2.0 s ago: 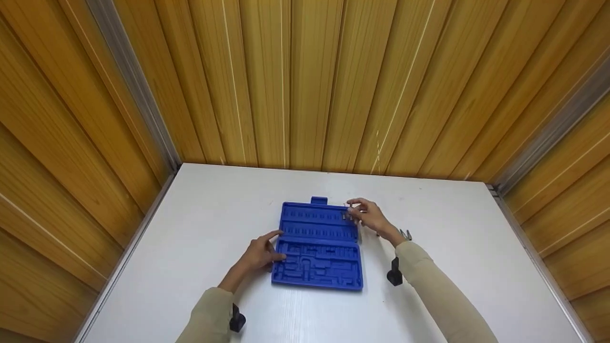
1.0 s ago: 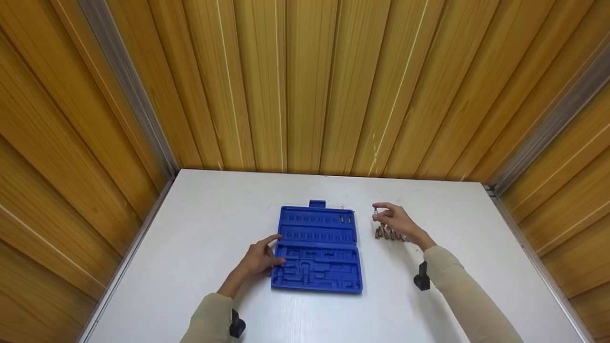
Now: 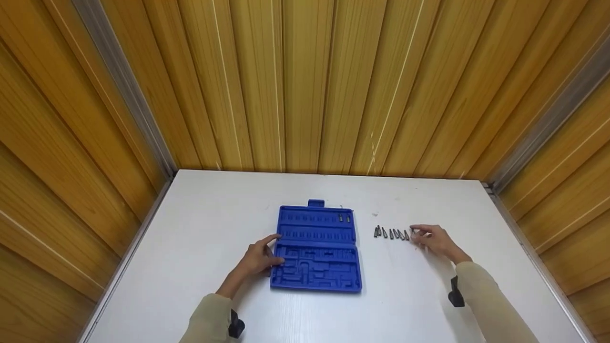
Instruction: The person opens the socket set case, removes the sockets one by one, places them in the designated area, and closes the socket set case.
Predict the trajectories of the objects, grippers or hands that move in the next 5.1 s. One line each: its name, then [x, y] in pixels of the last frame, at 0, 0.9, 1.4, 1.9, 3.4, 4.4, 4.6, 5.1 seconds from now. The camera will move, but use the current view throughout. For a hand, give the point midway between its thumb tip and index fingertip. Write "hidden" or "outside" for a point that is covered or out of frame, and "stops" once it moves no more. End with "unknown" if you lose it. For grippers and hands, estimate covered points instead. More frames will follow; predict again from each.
small metal bit socket: [341, 219] [341, 219] [341, 219] [341, 219] [342, 212] [345, 213] [348, 212] [362, 210]
right hand: [416, 236] [416, 231] [388, 223] [350, 220] [348, 218] [351, 218] [353, 217] [366, 211]

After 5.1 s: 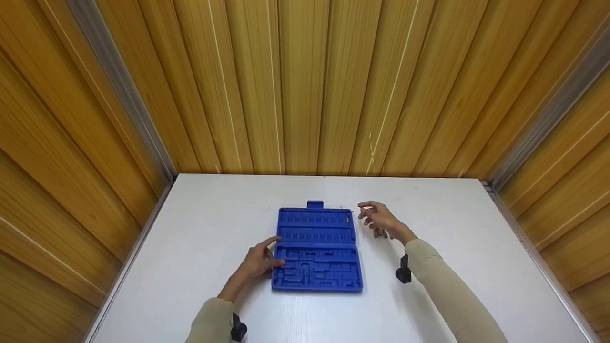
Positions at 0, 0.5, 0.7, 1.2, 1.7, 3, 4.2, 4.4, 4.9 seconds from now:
small metal bit socket: [361, 211] [375, 212] [383, 215] [409, 223] [416, 229] hidden [416, 235] stops
right hand: [366, 212] [378, 216] [386, 219] [411, 227] [421, 234] [408, 226] [353, 221] stops

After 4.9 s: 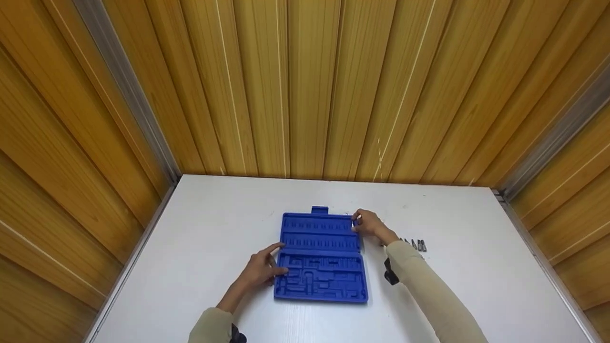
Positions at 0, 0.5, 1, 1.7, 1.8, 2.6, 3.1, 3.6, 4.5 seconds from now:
small metal bit socket: [355, 222] [355, 223] [357, 222] [358, 221] [359, 222] [380, 216] [407, 221] [424, 228] [428, 245]
right hand: [358, 228] [358, 231] [361, 229] [364, 229] [366, 228] [385, 217] [410, 221] [427, 230] [434, 249]

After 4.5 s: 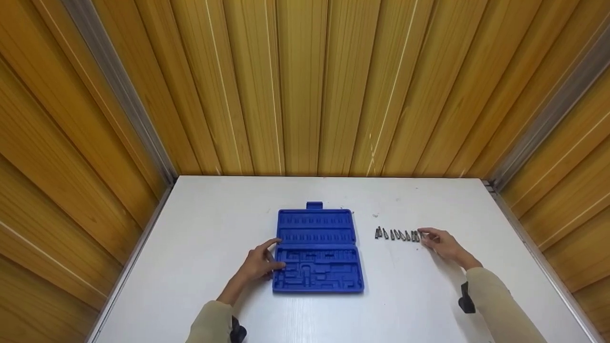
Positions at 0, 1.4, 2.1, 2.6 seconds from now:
left hand: [288, 255] [288, 254] [283, 236] [283, 233]
right hand: [426, 239] [419, 229] [365, 225] [356, 221]

